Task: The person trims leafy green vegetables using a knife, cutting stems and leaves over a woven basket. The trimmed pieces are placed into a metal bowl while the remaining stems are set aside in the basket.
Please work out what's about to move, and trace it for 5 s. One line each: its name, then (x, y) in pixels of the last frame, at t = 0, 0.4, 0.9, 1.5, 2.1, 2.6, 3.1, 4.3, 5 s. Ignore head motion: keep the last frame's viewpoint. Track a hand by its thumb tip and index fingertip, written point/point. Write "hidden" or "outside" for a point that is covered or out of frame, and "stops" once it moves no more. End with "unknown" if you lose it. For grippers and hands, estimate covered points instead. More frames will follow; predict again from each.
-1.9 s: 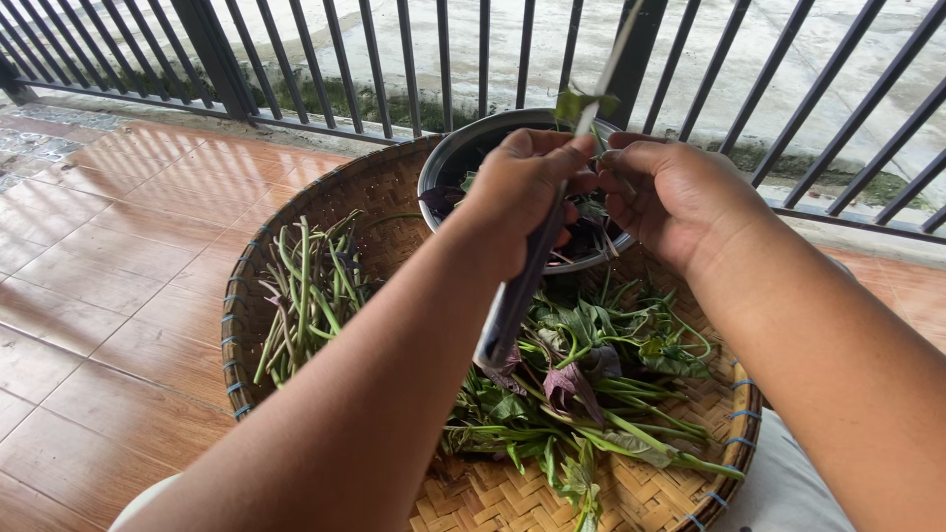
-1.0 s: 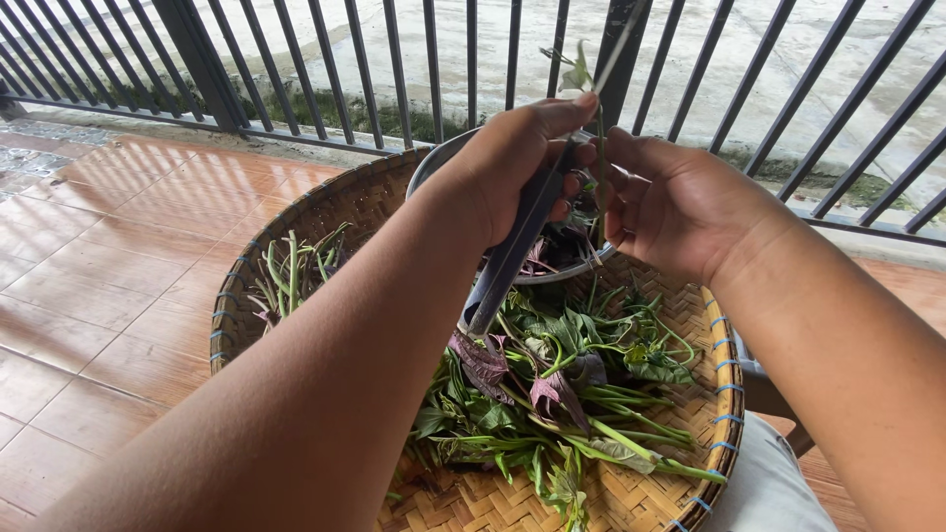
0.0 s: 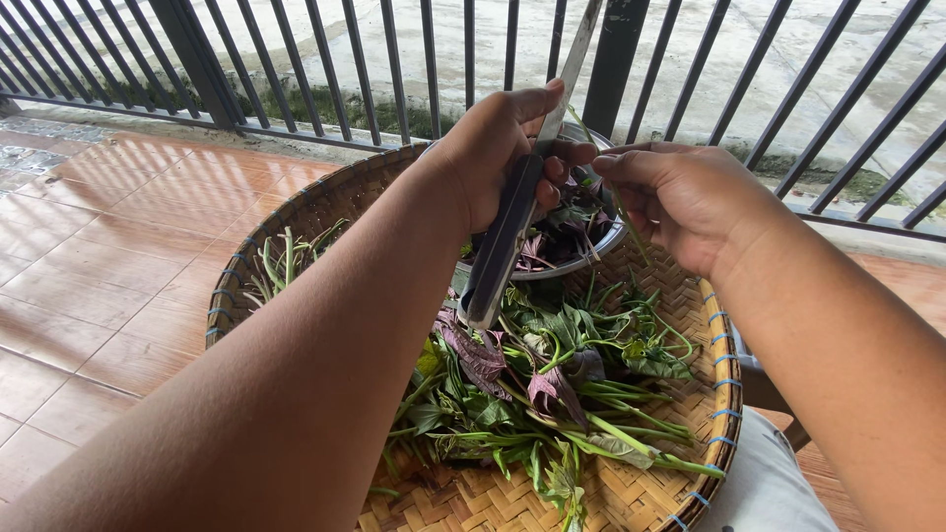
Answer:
long knife with dark handle: (538, 151) (532, 151) (541, 176) (532, 175) (372, 239) (213, 312) (225, 357) (450, 373) (471, 369)
green leafy sprig: (606, 170) (606, 169) (606, 194) (616, 198) (453, 243) (335, 289) hidden hidden hidden
left hand: (558, 86)/(556, 115) (551, 92)/(560, 120) (577, 122)/(569, 156) (561, 119)/(561, 151) (375, 185)/(398, 208) (196, 260)/(238, 271) (219, 306)/(253, 323) (462, 334)/(473, 343) (478, 330)/(491, 339)
right hand: (606, 162)/(611, 167) (605, 168)/(608, 163) (606, 188)/(602, 183) (612, 175)/(620, 185) (452, 222)/(442, 213) (321, 272)/(320, 263) (303, 281)/(303, 288) (571, 371)/(554, 339) (551, 388)/(548, 371)

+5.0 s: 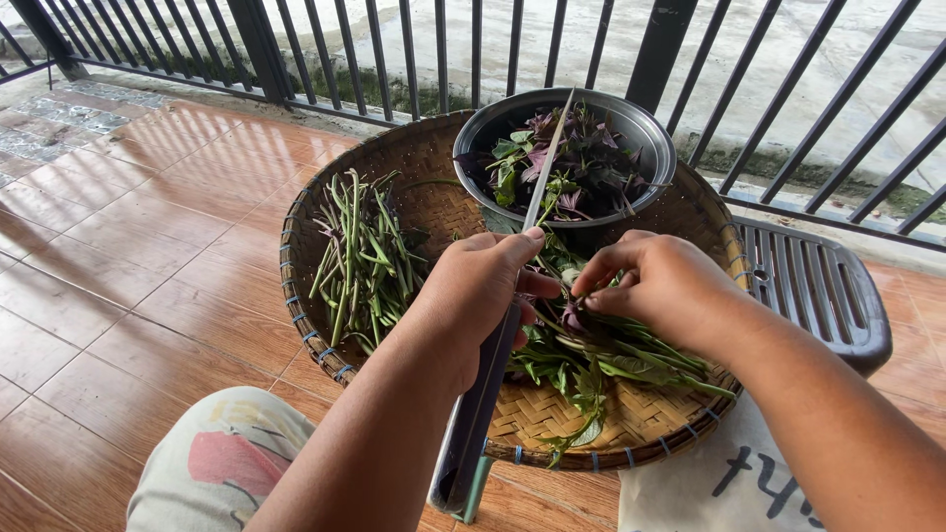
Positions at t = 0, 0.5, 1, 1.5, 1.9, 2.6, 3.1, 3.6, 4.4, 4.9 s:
long knife with dark handle: (520, 273) (554, 209) (590, 148) (602, 134) (600, 127) (588, 122) (602, 121) (603, 141) (595, 130) (602, 143)
thin sprig with wilted green leaves: (576, 284) (623, 180) (625, 107) (638, 93) (641, 103) (647, 76) (638, 78) (639, 110) (635, 122) (639, 109)
left hand: (532, 234)/(538, 254) (568, 161)/(586, 188) (608, 74)/(627, 110) (637, 72)/(631, 84) (636, 66)/(622, 92) (603, 54)/(617, 90) (626, 55)/(632, 79) (642, 90)/(621, 125) (620, 81)/(627, 126) (631, 104)/(632, 111)
right hand: (584, 306)/(582, 294) (650, 171)/(639, 160) (646, 113)/(637, 95) (663, 91)/(660, 87) (660, 101)/(658, 96) (691, 73)/(696, 71) (651, 83)/(638, 95) (651, 123)/(645, 134) (644, 140)/(639, 129) (644, 127)/(643, 128)

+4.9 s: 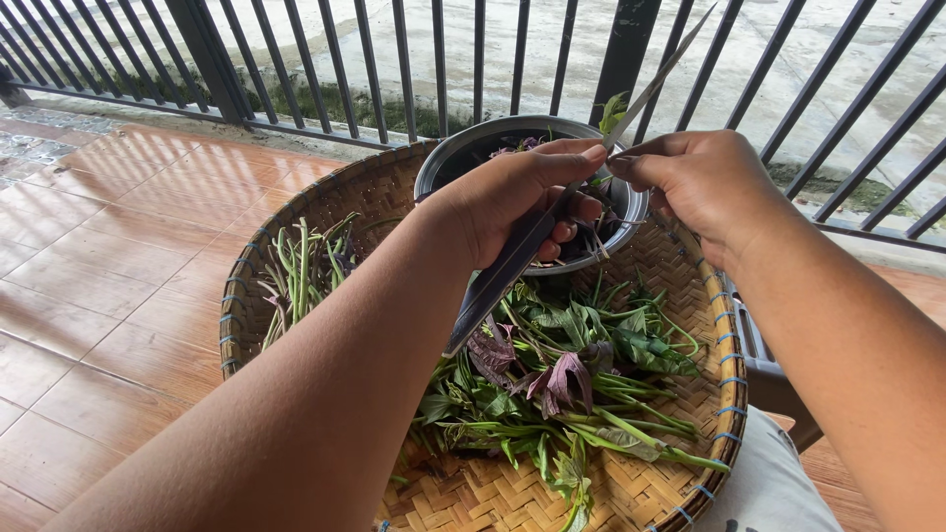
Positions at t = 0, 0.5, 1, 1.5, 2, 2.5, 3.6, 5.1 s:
long knife with dark handle: (572, 189) (576, 193) (571, 202) (525, 177) (406, 231) (261, 302) (392, 347) (490, 281)
thin sprig with wilted green leaves: (610, 148) (614, 158) (611, 168) (616, 162) (500, 207) (368, 282) hidden hidden
purple-leaved sprig: (565, 384) (565, 384) (565, 384) (565, 384) (565, 384) (565, 384) (565, 384) (567, 218)
left hand: (601, 152)/(603, 150) (619, 154)/(600, 183) (616, 158)/(600, 188) (556, 121)/(553, 153) (426, 170)/(441, 201) (259, 240)/(288, 262) (402, 299)/(421, 306) (501, 224)/(519, 247)
right hand: (617, 167)/(616, 166) (620, 179)/(618, 186) (628, 188)/(628, 194) (632, 168)/(617, 164) (487, 192)/(493, 181) (340, 261)/(330, 249) (584, 296)/(572, 288) (605, 163)/(612, 156)

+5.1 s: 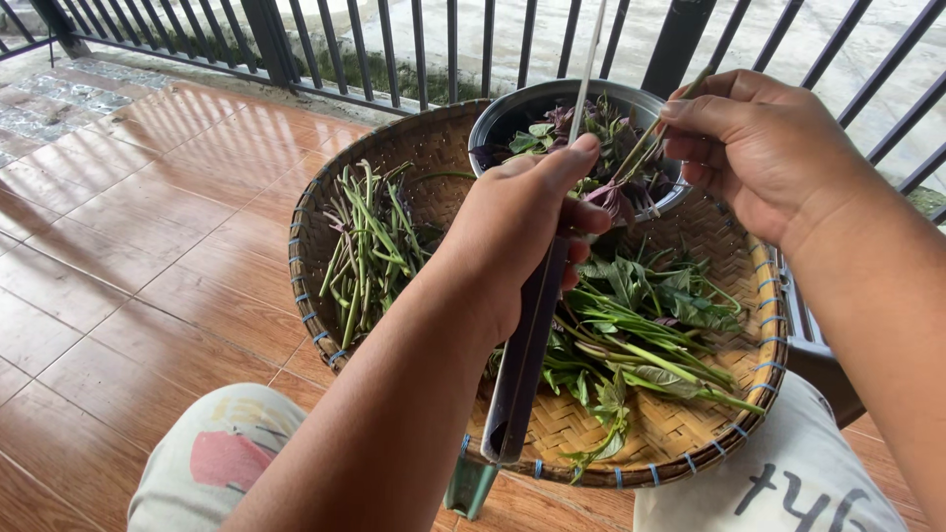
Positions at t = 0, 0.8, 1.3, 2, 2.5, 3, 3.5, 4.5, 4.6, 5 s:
long knife with dark handle: (562, 207) (639, 134) (646, 134) (638, 136) (633, 143) (644, 132) (639, 127) (599, 117) (584, 98) (514, 114)
purple-leaved sprig: (639, 155) (680, 73) (683, 97) (673, 117) (681, 111) (682, 97) (680, 102) (682, 114) (678, 114) (619, 104)
left hand: (584, 147)/(590, 180) (677, 61)/(671, 106) (675, 70)/(669, 107) (665, 92)/(649, 128) (661, 90)/(655, 134) (674, 81)/(669, 119) (681, 77)/(653, 99) (628, 62)/(628, 97) (612, 40)/(598, 82) (546, 52)/(541, 83)
right hand: (677, 111)/(684, 105) (707, 89)/(703, 83) (686, 118)/(692, 109) (674, 133)/(679, 122) (684, 124)/(694, 121) (680, 115)/(681, 116) (695, 109)/(685, 114) (689, 129)/(691, 134) (687, 124)/(689, 127) (626, 107)/(628, 110)

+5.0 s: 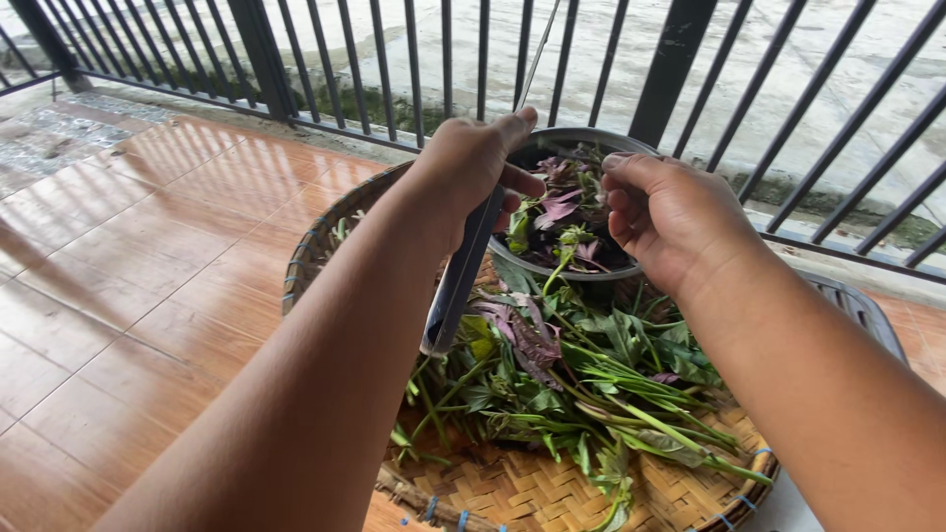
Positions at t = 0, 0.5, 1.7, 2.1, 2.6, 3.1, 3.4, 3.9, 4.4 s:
long knife with dark handle: (501, 170) (317, 261) (469, 342) (517, 377) (518, 359) (542, 328) (586, 276) (617, 188) (612, 181)
purple-leaved sprig: (606, 166) (422, 235) hidden hidden hidden hidden hidden hidden hidden
long curved green sprig: hidden hidden hidden (659, 414) (646, 295) (719, 199) (705, 177) (684, 149) (655, 166)
left hand: (531, 114)/(528, 138) (322, 210)/(326, 229) (495, 297)/(487, 309) (545, 339)/(527, 342) (543, 324)/(535, 331) (564, 295)/(561, 300) (612, 212)/(623, 234) (653, 113)/(649, 111) (651, 135)/(640, 137)
right hand: (613, 162)/(616, 165) (442, 234)/(444, 235) (603, 315)/(598, 308) (636, 386)/(639, 380) (676, 309)/(667, 305) (730, 212)/(709, 209) (718, 194)/(700, 189) (694, 176)/(672, 167) (677, 156)/(658, 161)

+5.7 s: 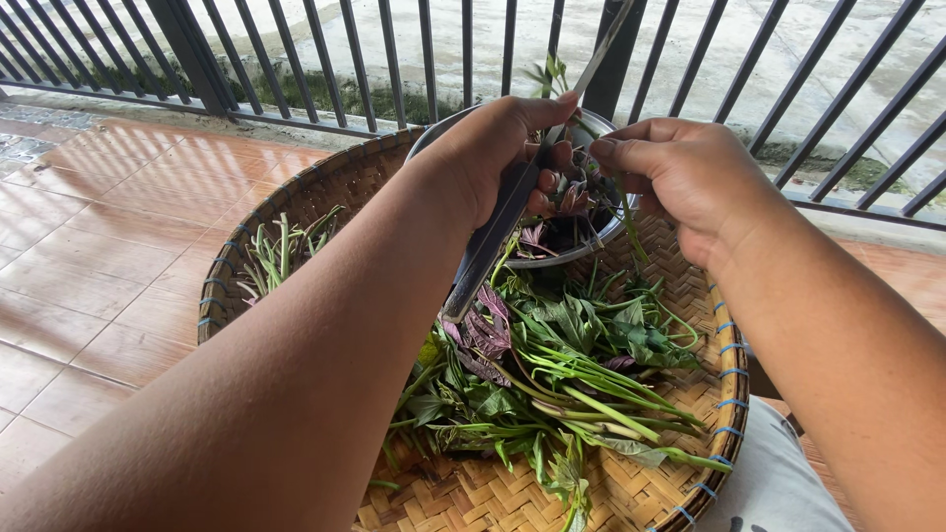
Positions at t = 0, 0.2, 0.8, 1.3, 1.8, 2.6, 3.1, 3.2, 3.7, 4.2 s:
long knife with dark handle: (540, 152) (543, 155) (526, 136) (419, 180) (243, 264) (209, 322) (328, 336) (357, 340) (447, 371) (470, 369)
long curved green sprig: (603, 155) (596, 161) (614, 179) (543, 169) (367, 225) hidden hidden hidden hidden hidden
left hand: (576, 99)/(562, 139) (572, 108)/(565, 144) (530, 104)/(564, 137) (443, 136)/(454, 159) (257, 225)/(265, 226) (214, 305)/(223, 277) (339, 308)/(336, 270) (369, 316)/(363, 281) (472, 360)/(458, 319) (496, 363)/(480, 322)
right hand: (602, 152)/(601, 147) (595, 161)/(596, 159) (611, 153)/(611, 154) (546, 142)/(538, 139) (363, 212)/(357, 197) (300, 254)/(298, 250) (483, 251)/(469, 246) (523, 263)/(509, 258) (621, 373)/(619, 369) (611, 395)/(622, 378)

